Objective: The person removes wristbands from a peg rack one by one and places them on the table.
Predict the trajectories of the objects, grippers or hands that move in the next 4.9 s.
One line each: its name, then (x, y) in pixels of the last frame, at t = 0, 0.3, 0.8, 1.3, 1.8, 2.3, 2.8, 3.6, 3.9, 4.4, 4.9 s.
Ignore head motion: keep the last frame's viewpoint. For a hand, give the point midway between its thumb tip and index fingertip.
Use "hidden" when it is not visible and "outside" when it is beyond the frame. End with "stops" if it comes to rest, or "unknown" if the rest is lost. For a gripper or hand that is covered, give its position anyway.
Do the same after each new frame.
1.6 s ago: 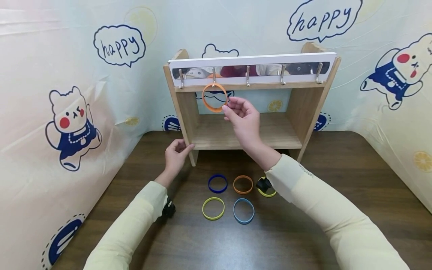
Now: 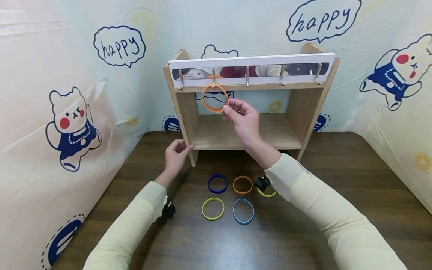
orange wristband: (215, 99) (215, 99) (214, 97) (214, 96) (215, 96) (217, 98) (224, 110) (248, 133) (255, 140) (261, 156) (263, 169)
right hand: (218, 103) (218, 102) (221, 97) (221, 92) (223, 92) (225, 92) (232, 105) (254, 128) (260, 135) (267, 150) (268, 165)

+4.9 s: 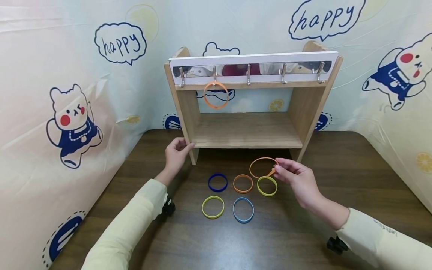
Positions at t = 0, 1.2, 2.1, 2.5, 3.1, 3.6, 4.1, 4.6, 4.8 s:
orange wristband: (264, 168) (273, 196) (275, 208) (275, 209) stops
right hand: (269, 164) (277, 193) (280, 205) (280, 207) (279, 208) (278, 208) (279, 208) (280, 203) (278, 195)

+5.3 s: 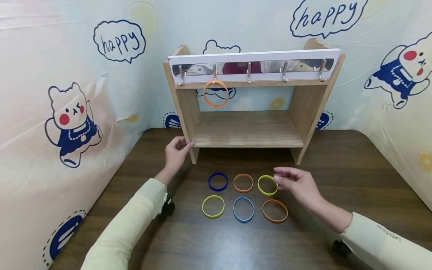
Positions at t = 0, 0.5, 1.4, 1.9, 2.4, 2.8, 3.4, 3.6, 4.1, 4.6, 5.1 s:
right hand: (268, 174) (260, 152) (239, 113) (228, 103) (222, 97) (219, 96) (220, 96) (221, 96) (221, 92) (221, 88) (221, 88)

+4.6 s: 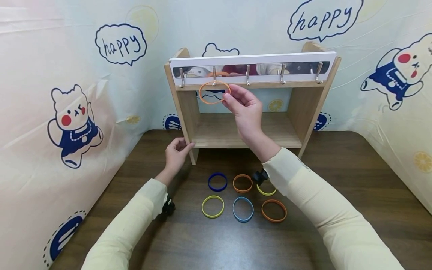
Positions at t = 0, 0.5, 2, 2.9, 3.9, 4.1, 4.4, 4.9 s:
orange wristband: (215, 93) (214, 93) (250, 134) (275, 160) (293, 181) (295, 184) (298, 191) (303, 200)
right hand: (220, 89) (220, 90) (255, 130) (281, 155) (296, 176) (298, 179) (301, 184) (304, 192)

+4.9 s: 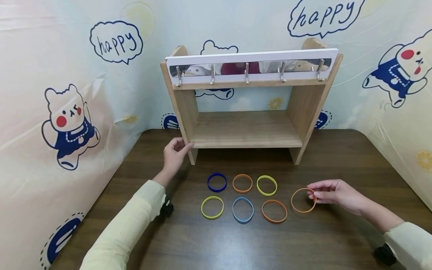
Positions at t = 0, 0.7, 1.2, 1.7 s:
orange wristband: (304, 200) (304, 208) (306, 209) (306, 211)
right hand: (305, 192) (305, 200) (307, 203) (307, 205)

